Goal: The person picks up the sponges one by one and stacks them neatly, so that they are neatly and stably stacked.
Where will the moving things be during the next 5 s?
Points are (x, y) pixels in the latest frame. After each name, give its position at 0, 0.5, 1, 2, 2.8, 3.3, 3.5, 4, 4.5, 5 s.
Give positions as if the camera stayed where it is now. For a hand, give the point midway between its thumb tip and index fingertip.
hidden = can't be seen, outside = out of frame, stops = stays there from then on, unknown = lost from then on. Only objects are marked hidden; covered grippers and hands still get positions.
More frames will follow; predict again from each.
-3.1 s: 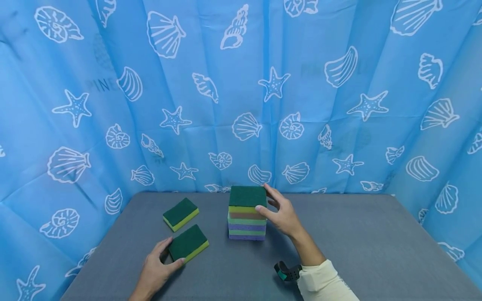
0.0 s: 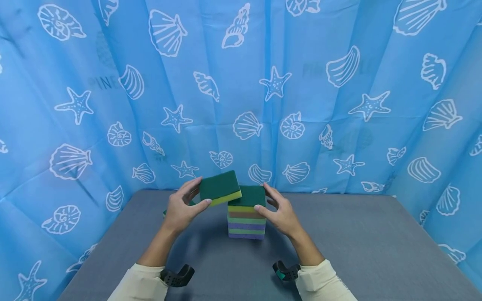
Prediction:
yellow sponge with green scouring pad: (221, 188) (230, 187) (241, 187) (246, 189) stops
left hand: (211, 189) (221, 185) (232, 183) (238, 185) (239, 185) (239, 185) (240, 185) (240, 186) (238, 184) (217, 179)

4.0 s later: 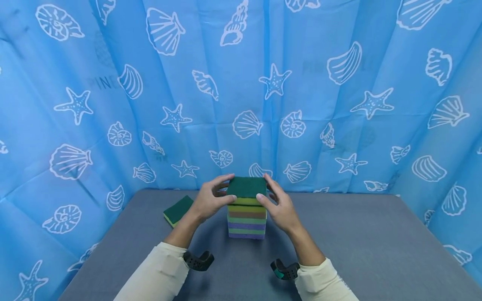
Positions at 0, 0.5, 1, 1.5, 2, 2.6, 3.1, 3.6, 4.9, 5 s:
yellow sponge with green scouring pad: (178, 211) (178, 211) (178, 211) (178, 211) (178, 211) (178, 211) (180, 209) (179, 209) (174, 203) (173, 202)
left hand: (240, 185) (237, 184) (216, 179) (191, 179) (180, 189) (178, 200) (176, 212) (175, 216) (174, 207) (174, 205)

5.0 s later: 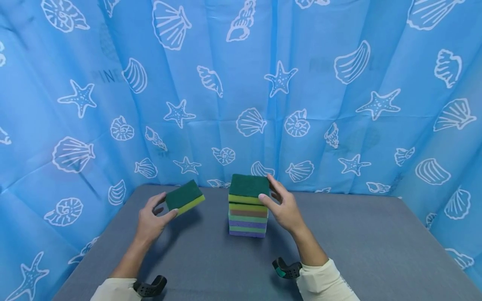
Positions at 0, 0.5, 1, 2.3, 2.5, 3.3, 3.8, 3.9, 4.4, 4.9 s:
yellow sponge with green scouring pad: (185, 197) (190, 189) (200, 185) (235, 175) (239, 175) (247, 177) (250, 179) (250, 179) (252, 180) hidden
left hand: (176, 201) (181, 191) (190, 182) (224, 170) (228, 170) (237, 171) (239, 173) stops

